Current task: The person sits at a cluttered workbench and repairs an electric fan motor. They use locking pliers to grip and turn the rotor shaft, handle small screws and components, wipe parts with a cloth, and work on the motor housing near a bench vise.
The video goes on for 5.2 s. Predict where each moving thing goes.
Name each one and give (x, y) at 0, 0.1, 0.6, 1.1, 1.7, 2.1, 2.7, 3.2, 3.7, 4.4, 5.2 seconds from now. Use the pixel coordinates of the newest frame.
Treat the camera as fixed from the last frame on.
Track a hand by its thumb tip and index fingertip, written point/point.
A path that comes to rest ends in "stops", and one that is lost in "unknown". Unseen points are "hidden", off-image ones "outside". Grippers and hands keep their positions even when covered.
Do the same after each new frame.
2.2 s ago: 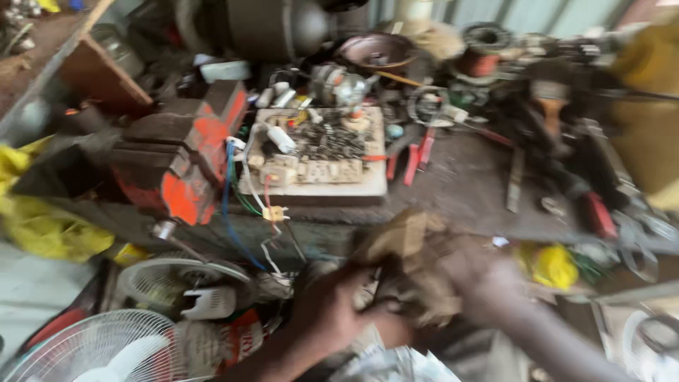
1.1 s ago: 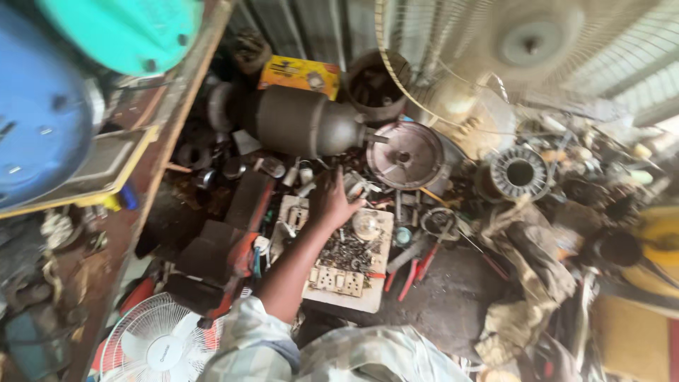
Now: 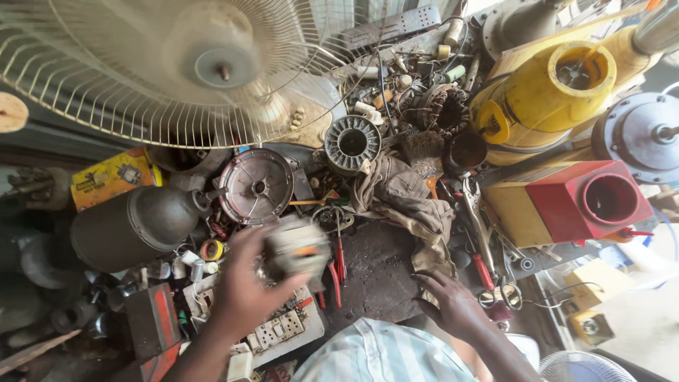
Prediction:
small electric motor: (294, 251) (359, 218) (393, 76) (395, 99) (369, 133) hidden hidden hidden hidden hidden hidden
yellow tape roll: (212, 250) (212, 250) (212, 250) (212, 250) (212, 250) (212, 250) (227, 249) (199, 303) (190, 307) stops
left hand: (303, 277)/(273, 227) (365, 250)/(343, 196) (393, 117)/(399, 95) (424, 126)/(419, 101) outside outside outside outside outside outside outside
right hand: (418, 303)/(415, 277) (424, 305)/(422, 278) (458, 321)/(461, 295) (459, 307)/(460, 279) (347, 303)/(334, 283) (265, 247)/(258, 236) (251, 249)/(236, 245) (235, 296)/(213, 301) (297, 235)/(295, 224) (227, 248)/(234, 243) (252, 242)/(247, 234)

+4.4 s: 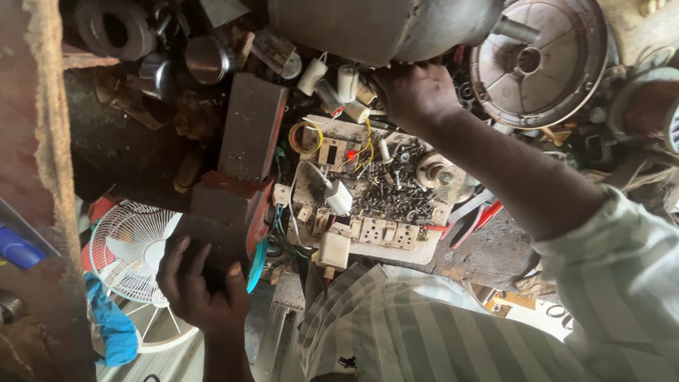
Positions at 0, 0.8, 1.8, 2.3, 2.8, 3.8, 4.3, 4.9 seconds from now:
round metal motor cover: (536, 57) (536, 54) (526, 218) (534, 213) (527, 220) stops
small wooden-handled hammer: (519, 112) (519, 112) (519, 112) (519, 112) (528, 104) (552, 83) (552, 90) (552, 90)
left hand: (232, 261)/(208, 248) (231, 266)/(208, 253) (233, 258)/(205, 242) (230, 262)/(202, 247) (226, 263)/(202, 249) (221, 270)/(197, 255) (223, 267)/(199, 256) (231, 260)/(210, 249)
right hand: (372, 85)/(377, 82) (454, 122)/(457, 107) (507, 264)/(507, 256) (516, 221)/(524, 216) (465, 104)/(446, 76) (475, 122)/(479, 114) (490, 116)/(479, 111) (471, 107)/(468, 97)

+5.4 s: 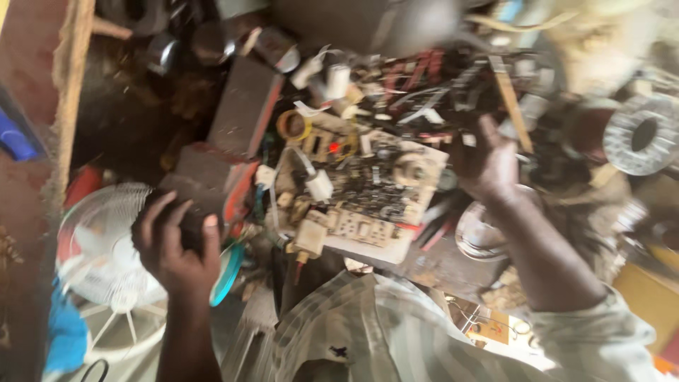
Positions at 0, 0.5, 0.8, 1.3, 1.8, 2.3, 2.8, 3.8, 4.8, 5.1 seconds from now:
short metal shaft: (469, 139) (509, 219) (566, 246) (565, 256) (523, 244) (465, 244) (428, 244) hidden hidden hidden
green electrical wire: (258, 213) (258, 213) (258, 213) (258, 213) (258, 213) (258, 213) (258, 213) (294, 198) (328, 197) (343, 202)
left hand: (209, 214)/(188, 203) (484, 240)/(495, 224) (565, 266)/(584, 256) (574, 276)/(583, 266) (513, 256)/(514, 247) (385, 257)/(385, 247) (282, 231)/(270, 232) (296, 183)/(295, 195) (343, 231)/(338, 222) (367, 259)/(346, 221)
right hand: (455, 133)/(457, 119) (514, 226)/(534, 214) (557, 254)/(577, 239) (552, 264)/(568, 245) (514, 257)/(535, 255) (473, 255)/(478, 246) (444, 234)/(442, 228) (375, 235)/(370, 222) (352, 207)/(357, 199) (356, 214)/(361, 209)

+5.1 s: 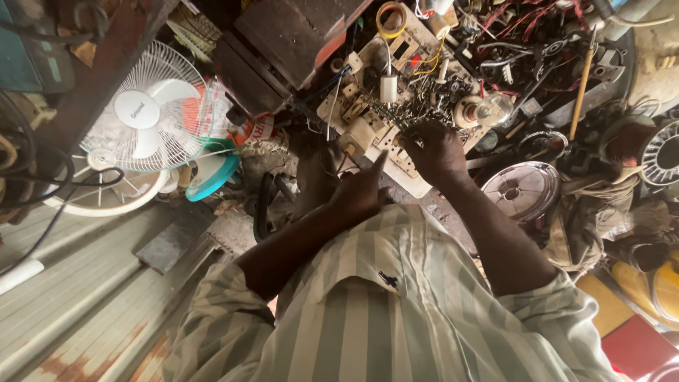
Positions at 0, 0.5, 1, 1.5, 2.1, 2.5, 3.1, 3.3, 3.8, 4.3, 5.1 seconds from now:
left hand: (387, 188)/(382, 146) (383, 183)/(373, 136) (381, 184)/(375, 140) (381, 185)/(374, 142) (381, 185)/(373, 141) (380, 186)/(373, 142) (371, 175)/(370, 135) (369, 171)/(369, 133) (561, 330)/(662, 319) unknown
right hand: (400, 139)/(405, 137) (400, 143)/(406, 138) (398, 145)/(408, 142) (399, 146)/(407, 142) (393, 152)/(401, 151) (392, 153)/(399, 151) (388, 152)/(394, 151) (385, 148)/(391, 147) (424, 162)/(437, 144) (447, 162)/(454, 149) (452, 143)/(453, 124)

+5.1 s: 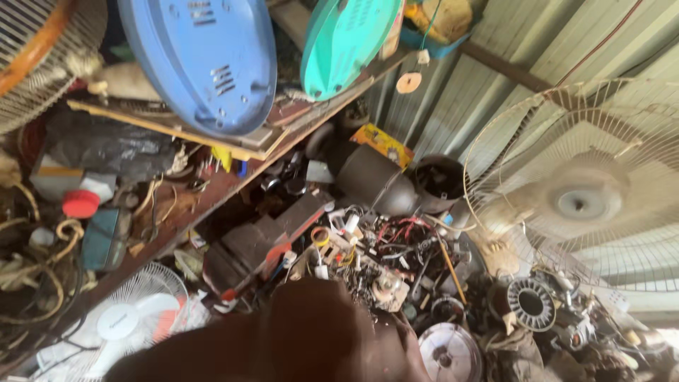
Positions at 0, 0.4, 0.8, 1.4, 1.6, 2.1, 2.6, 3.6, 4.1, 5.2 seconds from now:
short metal shaft: hidden (360, 261) (314, 221) (306, 190) hidden hidden hidden hidden (298, 204) (301, 204)
left hand: (390, 330)/(398, 301) (352, 268)/(354, 260) (307, 209)/(309, 208) (305, 182)/(307, 183) (305, 181)/(299, 181) (300, 183)/(302, 184) (302, 181)/(303, 183) (302, 183)/(305, 185) (299, 183)/(299, 180) (301, 186)/(301, 185)
right hand: (381, 324)/(378, 308) (362, 277)/(368, 270) (322, 264)/(330, 244) (310, 189)/(312, 185) (305, 184)/(308, 181) (304, 179)/(304, 179) (302, 186)/(308, 185) (307, 178)/(305, 177) (307, 179)/(302, 187) (310, 180)/(304, 183)

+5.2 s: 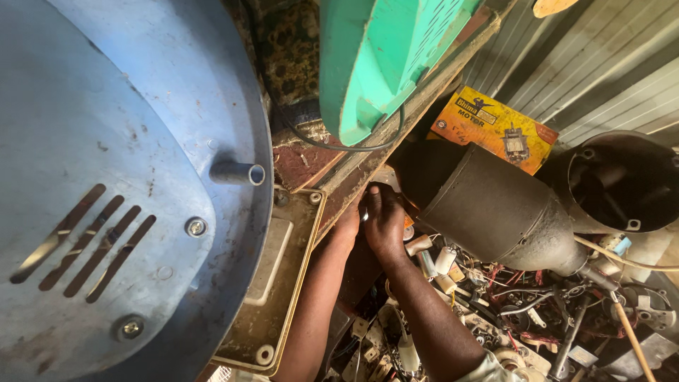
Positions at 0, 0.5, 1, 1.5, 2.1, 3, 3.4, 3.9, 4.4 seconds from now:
left hand: (360, 185)/(360, 179) (358, 186)/(361, 179) (357, 187)/(363, 187) (357, 185)/(362, 180) (357, 186)/(354, 181) (355, 188)/(350, 183) (356, 189)/(359, 186) (356, 188)/(355, 182) (356, 189)/(362, 198)

